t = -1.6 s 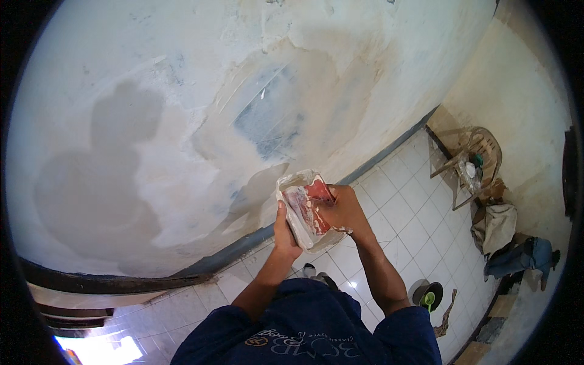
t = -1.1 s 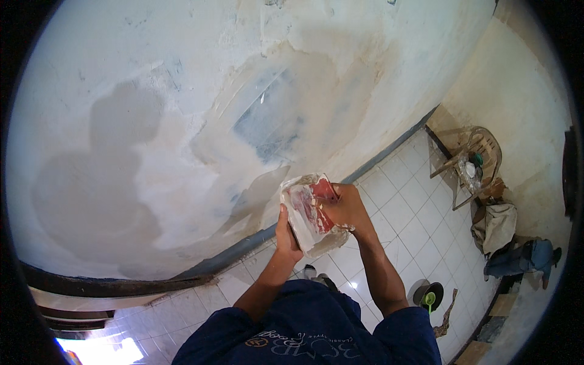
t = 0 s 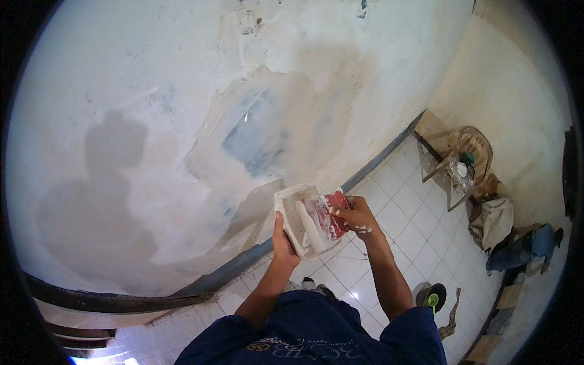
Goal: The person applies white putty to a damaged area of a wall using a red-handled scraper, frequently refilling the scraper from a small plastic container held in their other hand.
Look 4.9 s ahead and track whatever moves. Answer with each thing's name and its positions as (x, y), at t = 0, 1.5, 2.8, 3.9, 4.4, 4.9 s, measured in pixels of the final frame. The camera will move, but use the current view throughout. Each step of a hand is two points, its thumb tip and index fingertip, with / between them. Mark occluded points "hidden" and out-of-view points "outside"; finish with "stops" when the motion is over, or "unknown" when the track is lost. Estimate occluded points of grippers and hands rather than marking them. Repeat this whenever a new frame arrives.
red-handled putty scraper: (327, 215) (331, 213) outside outside (228, 20) outside
small white plastic putty container: (306, 222) (328, 223) (285, 241) (266, 253) (265, 256) (258, 254)
left hand: (276, 213)/(297, 203) (295, 210)/(317, 202) (253, 240)/(273, 222) (233, 252)/(253, 233) (234, 253)/(254, 234) (228, 256)/(246, 235)
right hand: (332, 208)/(330, 209) (336, 210)/(337, 211) outside (308, 2)/outside (256, 49)/(253, 45) (393, 5)/(394, 3)

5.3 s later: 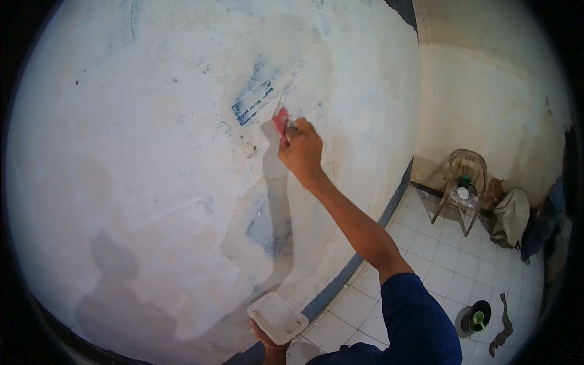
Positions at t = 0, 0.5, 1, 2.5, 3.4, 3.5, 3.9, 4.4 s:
red-handled putty scraper: (283, 119) (339, 105) (297, 93) (301, 135) (341, 103) (314, 124) (297, 145) (292, 162)
right hand: (285, 139)/(288, 135) (335, 116)/(336, 115) (300, 112)/(302, 108) (306, 148)/(308, 147) (339, 113)/(341, 114) (324, 132)/(323, 129) (312, 155)/(310, 151) (307, 164)/(306, 162)

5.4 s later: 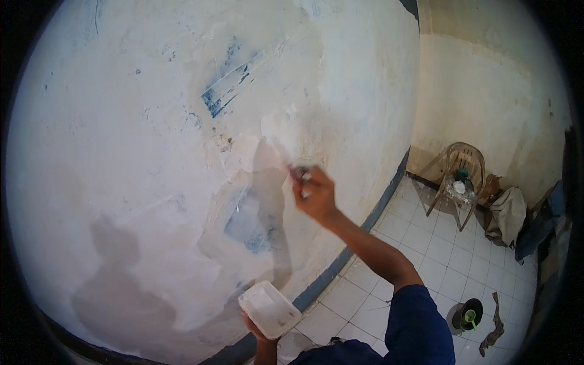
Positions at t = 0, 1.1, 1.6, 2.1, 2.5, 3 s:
red-handled putty scraper: (291, 170) (316, 131) (283, 155) (289, 162) (326, 92) (309, 116)
right hand: (298, 180)/(296, 177) (315, 135)/(315, 132) (299, 160)/(295, 155) (301, 168)/(301, 163) (328, 110)/(329, 105) (314, 138)/(316, 128)

